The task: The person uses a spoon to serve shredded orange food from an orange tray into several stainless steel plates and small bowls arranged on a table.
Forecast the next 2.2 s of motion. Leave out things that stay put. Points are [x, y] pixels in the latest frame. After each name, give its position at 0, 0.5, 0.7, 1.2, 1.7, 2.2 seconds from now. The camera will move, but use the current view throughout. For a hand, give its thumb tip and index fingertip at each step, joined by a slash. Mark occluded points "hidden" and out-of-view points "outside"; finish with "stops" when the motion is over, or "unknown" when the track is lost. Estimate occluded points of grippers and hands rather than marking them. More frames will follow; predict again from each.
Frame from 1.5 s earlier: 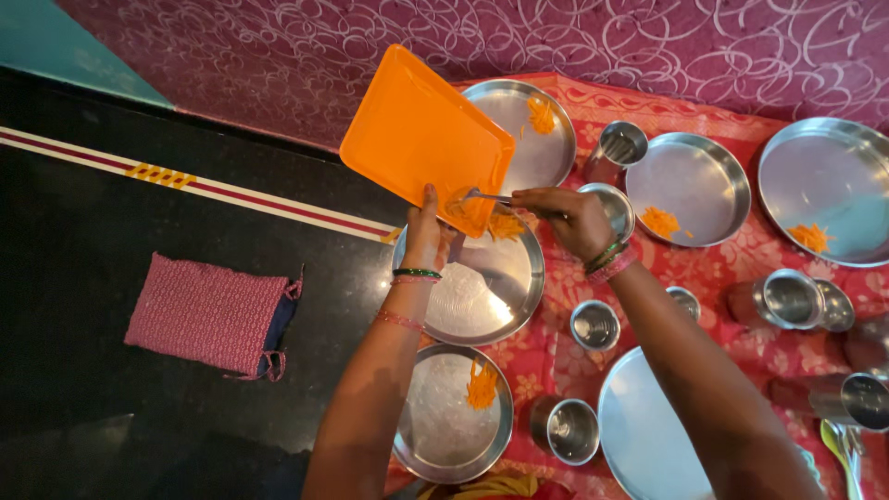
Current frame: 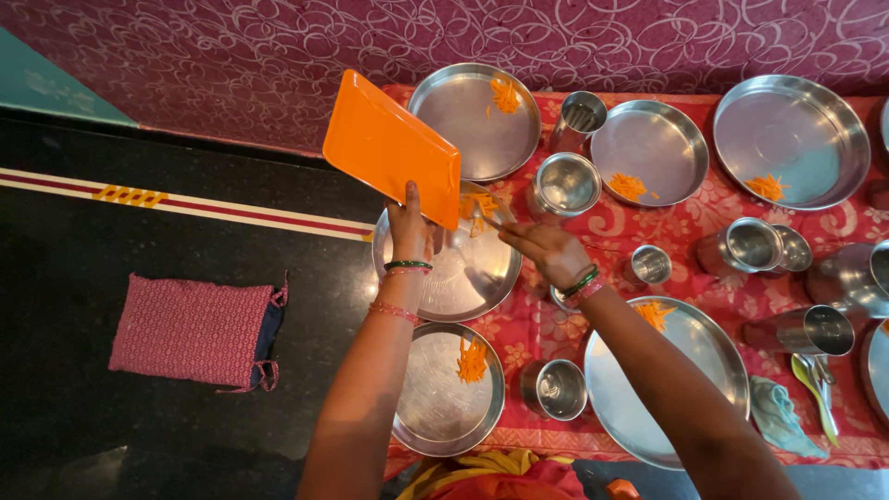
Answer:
orange plastic tray: [392, 149] [400, 169] [393, 181] [441, 271] [498, 331] [615, 385]
steel spoon: [493, 222] [498, 217] [513, 215] [509, 266] [556, 348] [670, 418]
left hand: [410, 184]/[398, 175] [417, 205]/[408, 195] [409, 213]/[408, 203] [400, 303]/[426, 287] [456, 357]/[487, 351] [563, 394]/[583, 386]
right hand: [527, 265]/[503, 232] [521, 241]/[499, 226] [542, 244]/[523, 229] [548, 267]/[545, 256] [533, 418]/[527, 401] [574, 454]/[579, 448]

